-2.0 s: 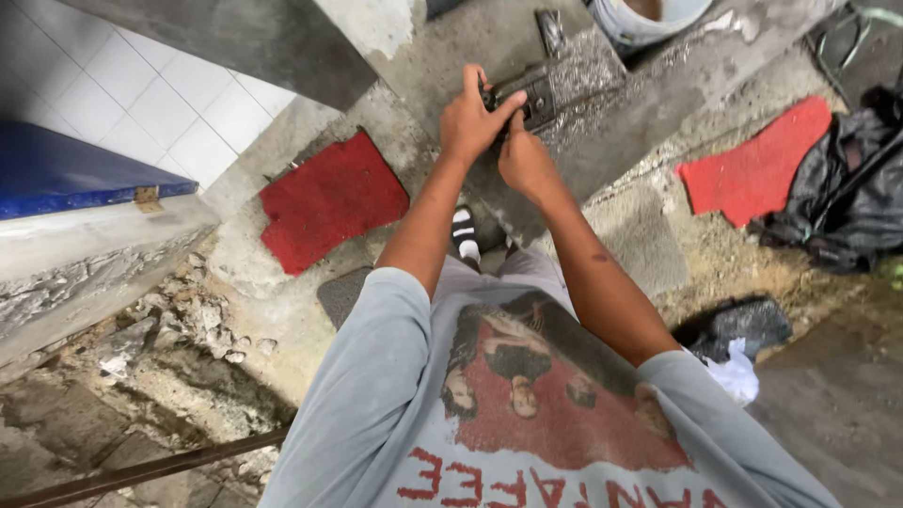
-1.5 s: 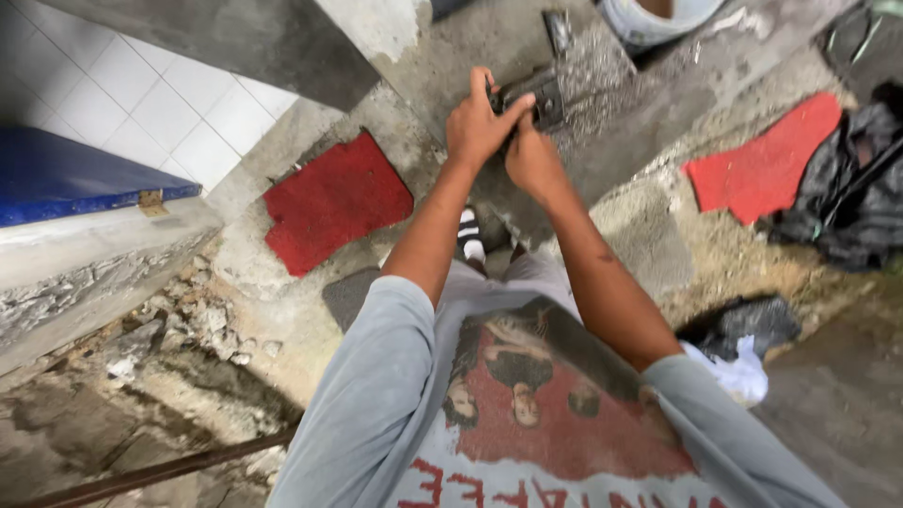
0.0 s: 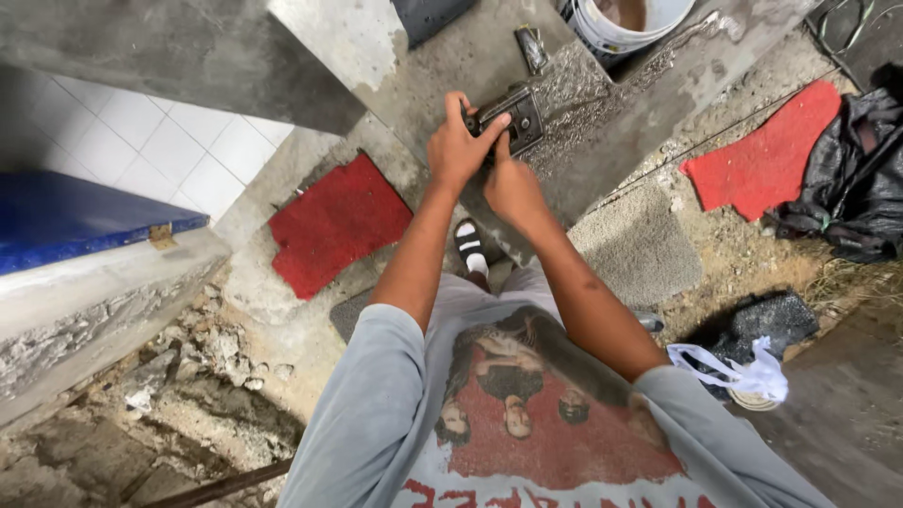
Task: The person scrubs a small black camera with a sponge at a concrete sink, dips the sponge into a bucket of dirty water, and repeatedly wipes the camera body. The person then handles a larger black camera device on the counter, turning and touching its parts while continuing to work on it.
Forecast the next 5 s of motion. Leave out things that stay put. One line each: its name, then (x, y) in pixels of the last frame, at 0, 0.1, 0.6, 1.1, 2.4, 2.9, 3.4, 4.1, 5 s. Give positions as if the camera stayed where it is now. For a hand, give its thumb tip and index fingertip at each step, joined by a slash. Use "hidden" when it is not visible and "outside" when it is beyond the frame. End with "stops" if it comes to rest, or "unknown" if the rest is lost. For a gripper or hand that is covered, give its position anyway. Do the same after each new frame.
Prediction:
small black scrubbing sponge: (495, 147) (495, 156) (499, 148) (503, 149) (502, 159) (615, 9) (618, 37) (518, 110) outside
left hand: (505, 119)/(464, 105) (505, 120)/(465, 105) (504, 117)/(464, 103) (504, 116)/(464, 102) (504, 122)/(462, 106) (507, 148)/(449, 110) (503, 153)/(448, 115) (502, 133)/(489, 86) (499, 146)/(485, 116)
right hand: (500, 172)/(512, 130) (505, 183)/(499, 146) (497, 168)/(510, 129) (526, 176)/(510, 132) (541, 195)/(508, 154) (613, 14)/(615, 13) (599, 41)/(587, 45) (519, 122)/(518, 110) (599, 1)/outside

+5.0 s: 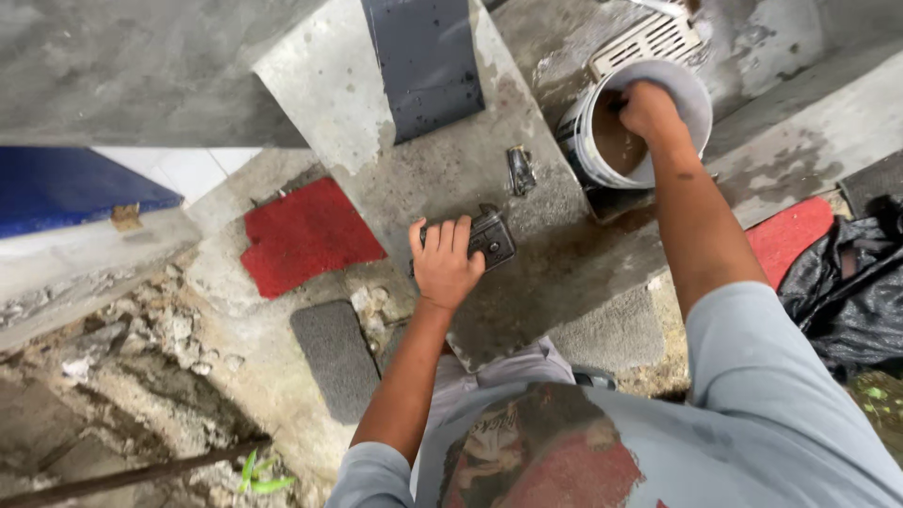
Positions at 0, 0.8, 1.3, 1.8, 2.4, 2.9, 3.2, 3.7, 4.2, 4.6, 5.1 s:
black metal camera-like housing: (477, 241) (490, 224) (483, 234) (491, 214) (493, 225) (491, 231) stops
small black scrubbing sponge: (618, 103) (528, 218) (528, 216) (496, 251) (499, 254) (492, 250) (482, 251) stops
left hand: (474, 248)/(465, 218) (493, 229)/(474, 193) (481, 245)/(454, 196) (494, 230)/(450, 213) (494, 244)/(454, 201) (490, 240)/(464, 214) (485, 238)/(456, 211) stops
right hand: (610, 111)/(607, 101) (522, 221)/(522, 217) (520, 225)/(527, 205) (507, 268)/(494, 226) (509, 273)/(499, 235) (509, 276)/(498, 233) (485, 266)/(489, 242) (488, 265)/(484, 235) (486, 270)/(488, 239) (485, 275)/(483, 240) (485, 268)/(488, 238)

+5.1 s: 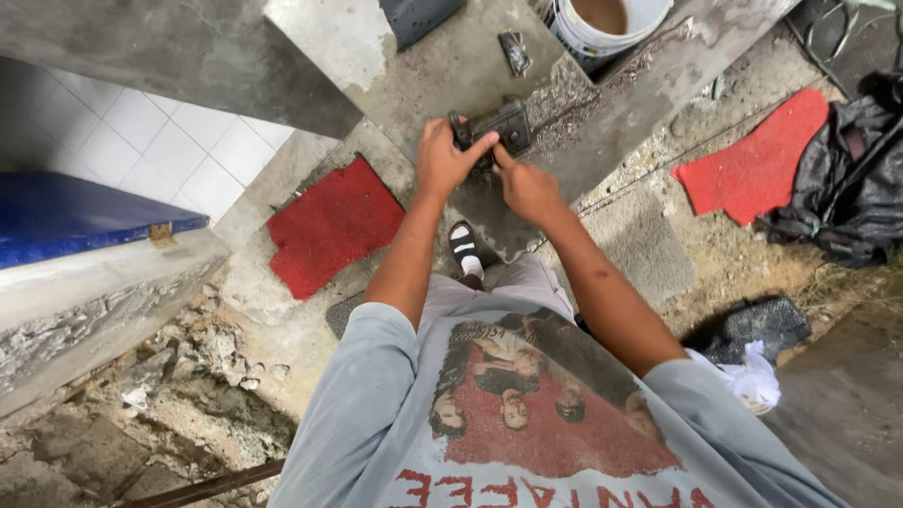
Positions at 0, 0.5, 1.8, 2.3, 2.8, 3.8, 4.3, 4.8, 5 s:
black metal camera-like housing: (495, 134) (493, 116) (482, 116) (492, 124) (492, 125) (497, 135) (473, 126) (483, 137) (474, 134)
small black scrubbing sponge: (492, 159) hidden hidden (499, 147) (489, 161) (558, 160) (617, 192) (640, 34) (599, 13)
left hand: (494, 138)/(460, 125) (495, 119)/(460, 106) (486, 125)/(441, 111) (492, 141)/(456, 131) (478, 90)/(467, 85) (500, 101)/(480, 92) (466, 94)/(434, 82) (507, 112)/(479, 72) (508, 121)/(480, 83)
right hand: (501, 171)/(498, 144) (495, 150)/(491, 124) (486, 148)/(481, 138) (501, 152)/(491, 132) (511, 191)/(491, 155) (563, 160)/(548, 159) (622, 187)/(607, 189) (644, 22)/(634, 22) (585, 7)/outside

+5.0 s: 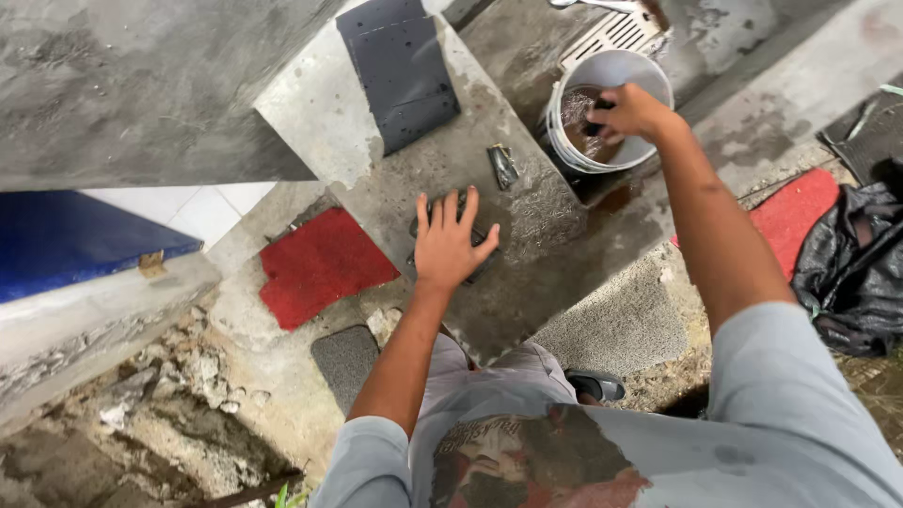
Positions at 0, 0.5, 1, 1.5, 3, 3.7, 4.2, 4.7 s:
small black scrubbing sponge: (598, 117) (557, 152) (497, 203) (508, 199) (468, 215) (470, 254) (470, 232) (473, 239)
left hand: (494, 227)/(469, 189) (497, 228)/(473, 192) (487, 201)/(480, 171) (504, 219)/(496, 199) (488, 215)/(485, 195) (451, 206)/(421, 180) (465, 202)/(420, 167) (390, 232)/(364, 213)
right hand: (584, 112)/(596, 95) (569, 157)/(553, 146) (499, 211)/(494, 204) (516, 207)/(502, 194) (467, 221)/(457, 207) (483, 265)/(463, 252) (493, 252)/(477, 207) (486, 250)/(466, 203)

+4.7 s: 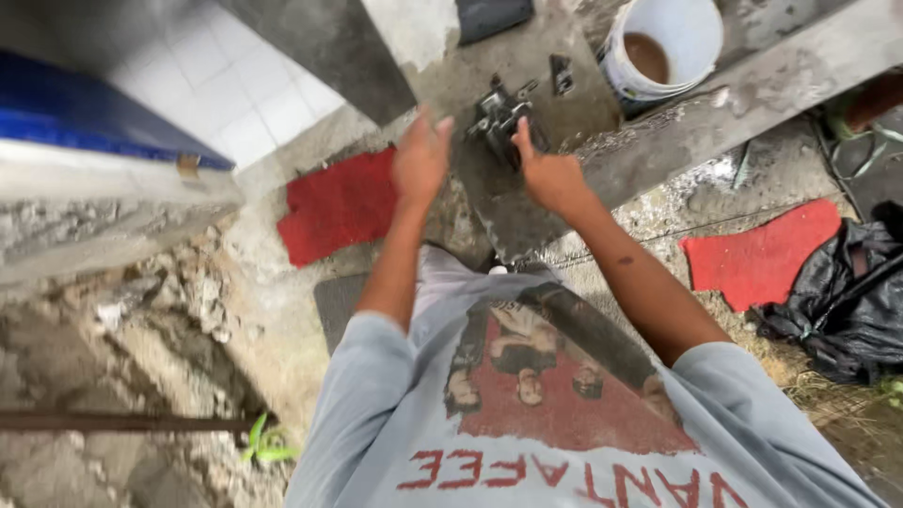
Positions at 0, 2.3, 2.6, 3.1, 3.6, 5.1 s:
left hand: (446, 119)/(425, 101) (355, 222)/(350, 223) (349, 209)/(343, 209) (358, 227)/(350, 224) (371, 221)/(362, 215) (493, 173)/(489, 126)
right hand: (525, 162)/(519, 108) (528, 157)/(534, 97) (529, 158)/(532, 100) (528, 158)/(532, 101) (532, 169)/(536, 107) (525, 162)/(522, 103)

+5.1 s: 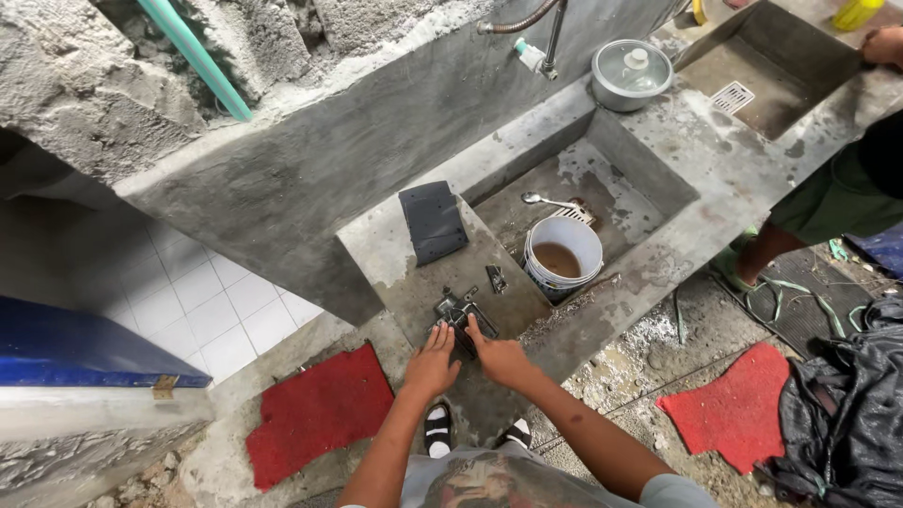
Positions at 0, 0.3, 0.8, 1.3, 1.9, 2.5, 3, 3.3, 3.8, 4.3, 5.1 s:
small black scrubbing sponge: (470, 336) (470, 335) (469, 335) (469, 336) (471, 336) (470, 341) (469, 344) (469, 344) (471, 347) (542, 335) hidden
left hand: (457, 366)/(448, 327) (458, 364)/(449, 327) (459, 365)/(453, 329) (452, 375)/(452, 336) (458, 369)/(452, 336) (459, 367)/(450, 336) (462, 372)/(448, 336) (459, 373)/(446, 336) (455, 364)/(447, 335) (468, 375)/(447, 342) (468, 378)/(448, 351)
right hand: (482, 354)/(471, 309) (483, 357)/(471, 310) (488, 357)/(475, 313) (488, 363)/(475, 319) (490, 364)/(476, 322) (491, 365)/(477, 323) (491, 366)/(475, 325) (490, 364)/(473, 325) (492, 367)/(475, 328) (552, 343)/(535, 321) (543, 290)/(542, 289)

